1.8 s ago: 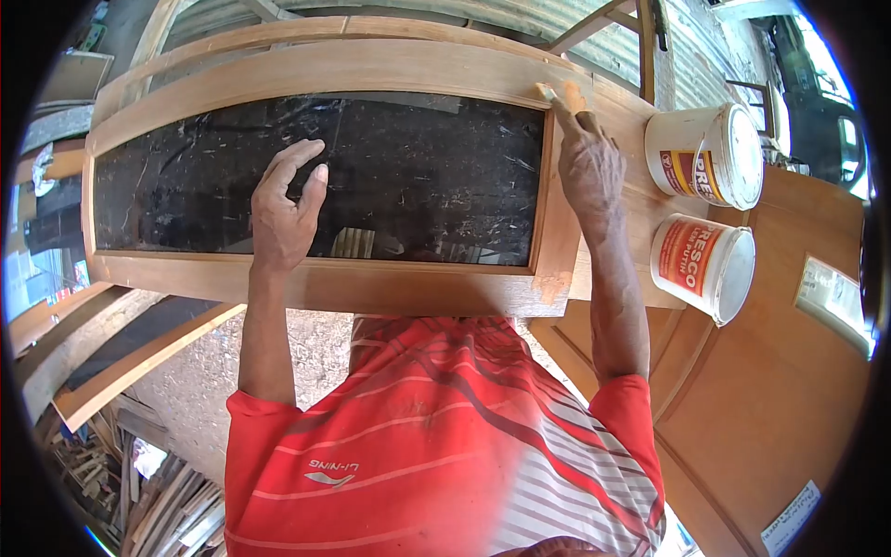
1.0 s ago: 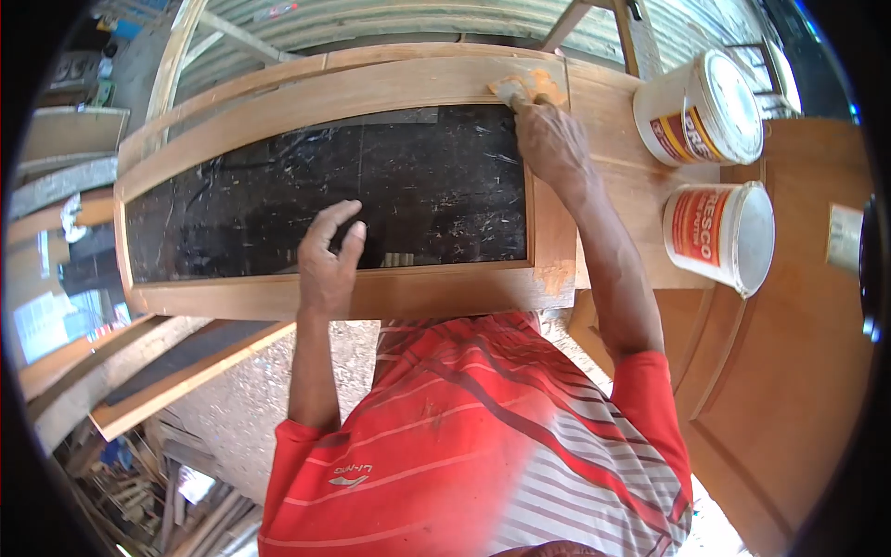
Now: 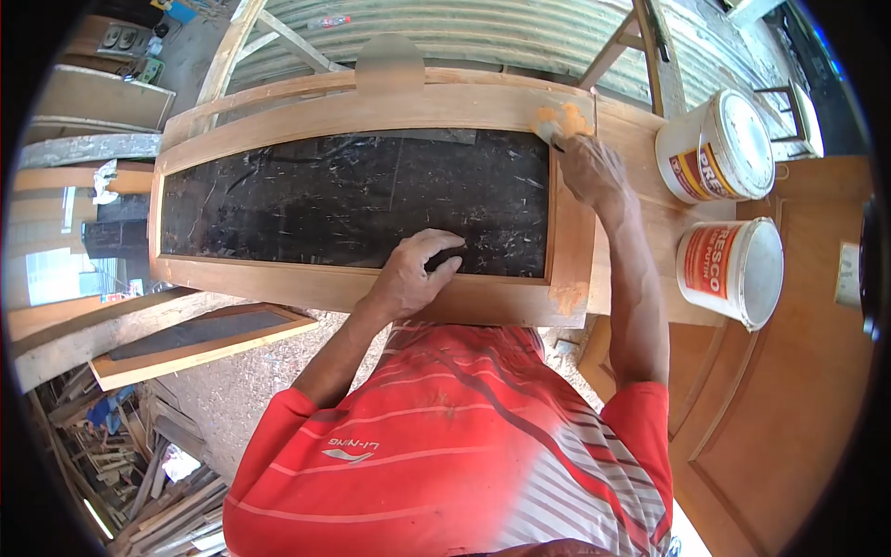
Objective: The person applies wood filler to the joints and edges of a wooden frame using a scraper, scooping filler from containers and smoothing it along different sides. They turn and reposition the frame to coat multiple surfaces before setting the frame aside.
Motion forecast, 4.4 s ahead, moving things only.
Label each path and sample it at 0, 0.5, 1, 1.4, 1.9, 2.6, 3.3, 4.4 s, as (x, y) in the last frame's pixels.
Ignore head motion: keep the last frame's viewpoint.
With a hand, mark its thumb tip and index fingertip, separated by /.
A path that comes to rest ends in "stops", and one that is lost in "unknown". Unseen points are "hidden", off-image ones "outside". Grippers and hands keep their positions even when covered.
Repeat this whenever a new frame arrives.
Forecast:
wooden frame with dark glass panel: (373, 198) (373, 198) (373, 198) (373, 198) (373, 198) (373, 198) (373, 198) (339, 175)
metal scraper with dark handle: (553, 135) (541, 155) (595, 241) (666, 251) hidden hidden (744, 186) (459, 321)
left hand: (455, 262)/(459, 243) (424, 285)/(418, 267) (411, 260)/(401, 247) (417, 266)/(405, 255) (375, 283)/(317, 264) (404, 299)/(354, 271) (415, 266)/(370, 223) (323, 297)/(323, 273)
right hand: (570, 145)/(565, 143) (557, 172)/(553, 156) (581, 236)/(591, 212) (650, 254)/(660, 220) (708, 209)/(731, 193) (680, 198)/(701, 172) (732, 208)/(753, 192) (457, 328)/(465, 293)

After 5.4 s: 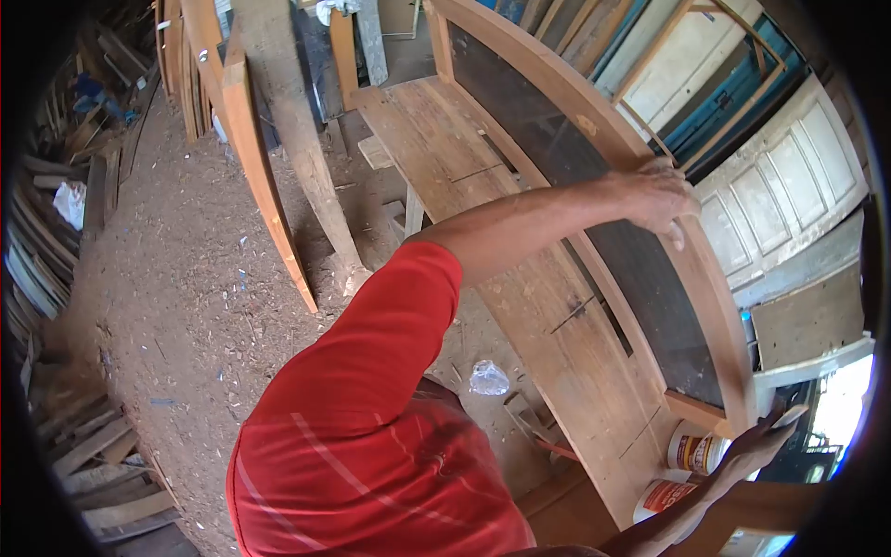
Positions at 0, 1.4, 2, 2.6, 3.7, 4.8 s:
wooden frame with dark glass panel: (601, 209) (620, 211) (623, 223) (617, 213) (609, 223) (601, 300)
metal scraper with dark handle: (785, 421) (712, 455) hidden hidden hidden hidden
left hand: (675, 249)/(689, 219) (699, 212)/(710, 182) (696, 214)/(702, 180) (700, 216)/(705, 177) (697, 223)/(707, 173) (706, 231)/(703, 186)
right hand: (783, 405)/(796, 405) (709, 456)/(694, 462) (657, 472)/(655, 467) (669, 457)/(669, 449) (745, 394)/(740, 389) (730, 430)/(724, 428)

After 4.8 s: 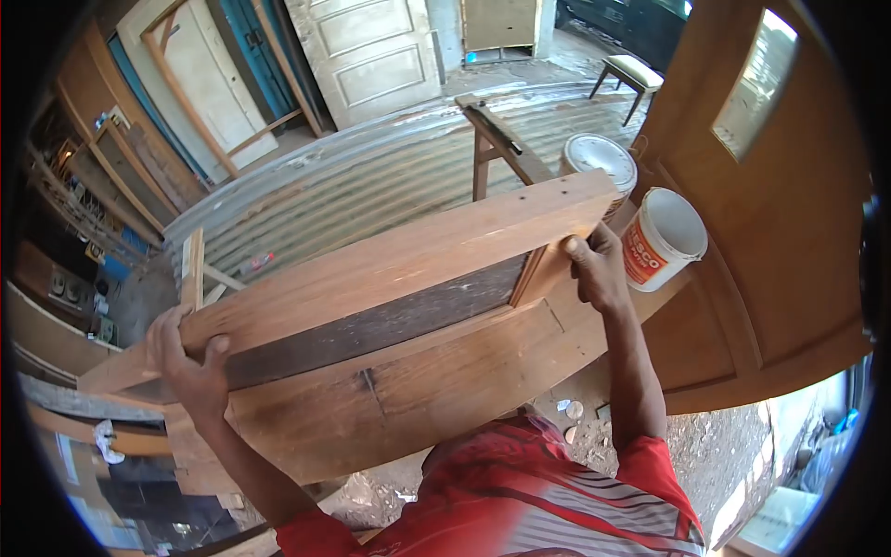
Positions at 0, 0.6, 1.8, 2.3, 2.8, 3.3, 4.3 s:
wooden frame with dark glass panel: (369, 327) (426, 303) (440, 302) (439, 303) (433, 315) (436, 320) (458, 319)
metal scraper with dark handle: hidden (605, 168) (614, 135) (608, 139) (564, 142) (566, 147) (560, 160)
left hand: (226, 331)/(184, 308) (248, 269)/(245, 275) (239, 284)/(240, 283) (233, 280)/(237, 278) (230, 292)/(235, 287) (231, 294)/(235, 292) (232, 316)/(235, 299)
right hand: (565, 237)/(562, 225) (607, 183)/(613, 171) (617, 143)/(618, 143) (621, 147)/(617, 142) (576, 149)/(567, 144) (575, 154)/(570, 149) (572, 165)/(573, 157)

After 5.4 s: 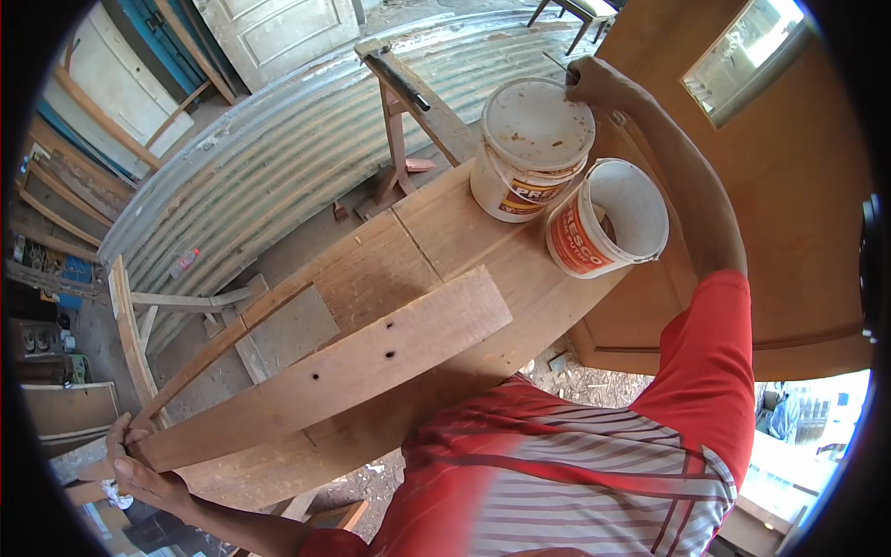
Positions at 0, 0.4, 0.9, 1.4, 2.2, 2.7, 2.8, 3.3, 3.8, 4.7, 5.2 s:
wooden frame with dark glass panel: (317, 384) (306, 371) (302, 370) (300, 391) (301, 388) (296, 365) (295, 357) (277, 372) (252, 403) (216, 452) (217, 441)
metal scraper with dark handle: (562, 67) (495, 155) (529, 141) hidden hidden (553, 112) (559, 115) (559, 123) (479, 338) (395, 395) (383, 384)
round white bucket lid: (537, 125) (481, 214) (480, 281) stops
left hand: (115, 459)/(120, 418) (110, 451)/(117, 409) (107, 445)/(116, 408) (117, 448)/(125, 418) (117, 450)/(122, 417) (113, 446)/(120, 412) (112, 443)/(120, 413) (114, 441)/(123, 414) (115, 441)/(120, 416) (121, 439)/(124, 426) (125, 438)/(122, 421)
right hand: (571, 94)/(574, 87) (519, 173)/(518, 159) (528, 156)/(536, 151) (516, 159)/(513, 151) (522, 178)/(524, 176) (579, 124)/(580, 135) (580, 128)/(583, 139) (583, 150)/(574, 148) (549, 387)/(523, 353) (480, 453)/(437, 424) (490, 453)/(426, 421)

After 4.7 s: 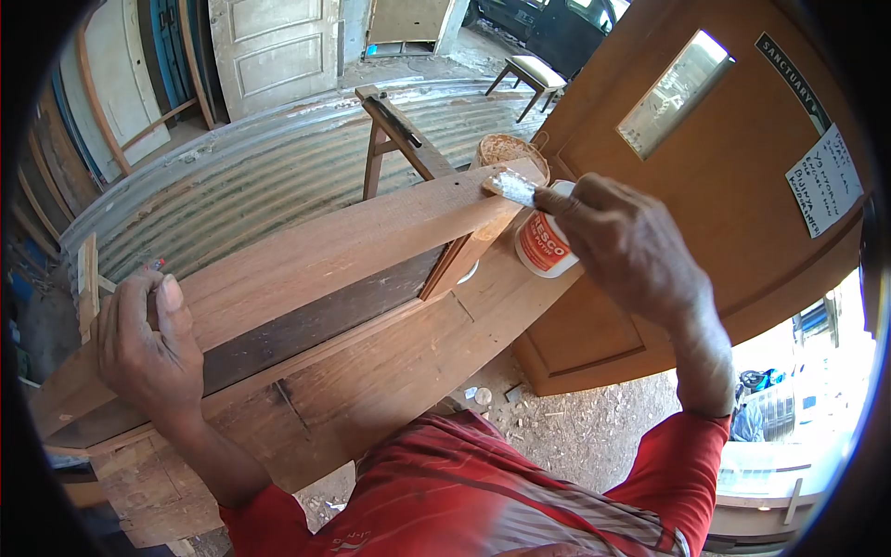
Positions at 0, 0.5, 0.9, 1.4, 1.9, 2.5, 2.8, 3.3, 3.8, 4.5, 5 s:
wooden frame with dark glass panel: (299, 313) (302, 303) (301, 299) (290, 302) (288, 307) (281, 315) (275, 317) (273, 307) (276, 308) (284, 307) (290, 327)
metal scraper with dark handle: (521, 192) (515, 186) (494, 201) (487, 196) (493, 183) (536, 216) (528, 213) (494, 190) (462, 193) (504, 192) (545, 174)
right hand: (565, 222)/(544, 201) (570, 220)/(542, 194) (549, 225)/(511, 202) (540, 237)/(509, 212) (515, 243)/(506, 183) (556, 256)/(539, 230) (554, 249)/(539, 222) (529, 239)/(518, 204) (526, 226)/(489, 200) (562, 211)/(539, 190) (599, 189)/(576, 169)

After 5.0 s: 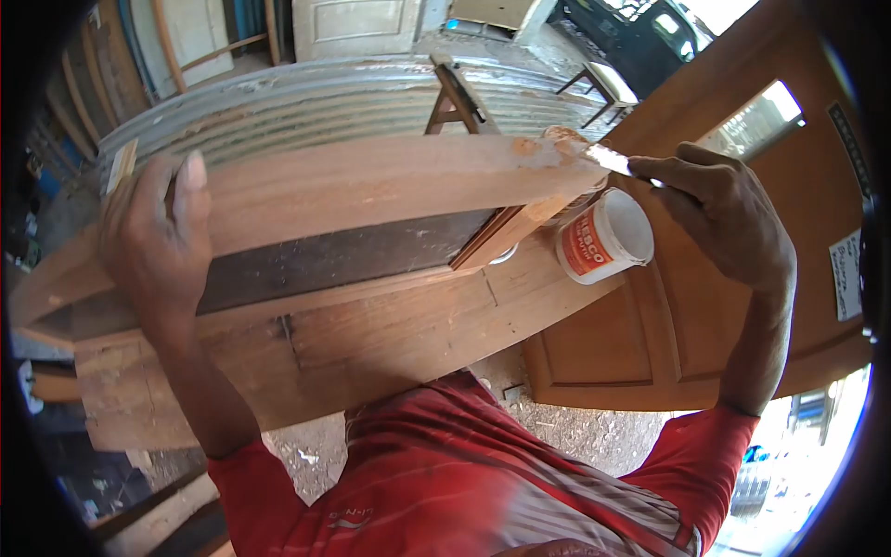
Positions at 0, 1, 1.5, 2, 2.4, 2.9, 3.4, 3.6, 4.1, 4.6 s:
wooden frame with dark glass panel: (313, 251) (224, 331) (205, 390) (242, 425) (231, 460) (271, 420) (296, 410) (298, 403) (313, 380) (322, 387)
metal scraper with dark handle: (615, 162) (637, 174) (635, 265) (614, 344) (569, 405) (541, 385) (534, 348) (487, 299) (420, 188) (520, 222)
left hand: (189, 161)/(177, 170) (161, 254)/(144, 257) (148, 457)/(149, 393) (227, 531)/(231, 503) (256, 533)/(264, 502) (277, 510)/(287, 477) (278, 493)/(285, 460) (281, 491)/(288, 457) (273, 490)/(277, 463) (272, 496)/(275, 476)
right hand: (666, 191)/(647, 165) (614, 199)/(592, 188) (629, 286)/(621, 237) (590, 364)/(582, 367) (558, 422)/(546, 394) (526, 399)/(526, 386) (520, 363)/(517, 363) (481, 314)/(477, 305) (432, 208)/(431, 190) (516, 223)/(523, 221)

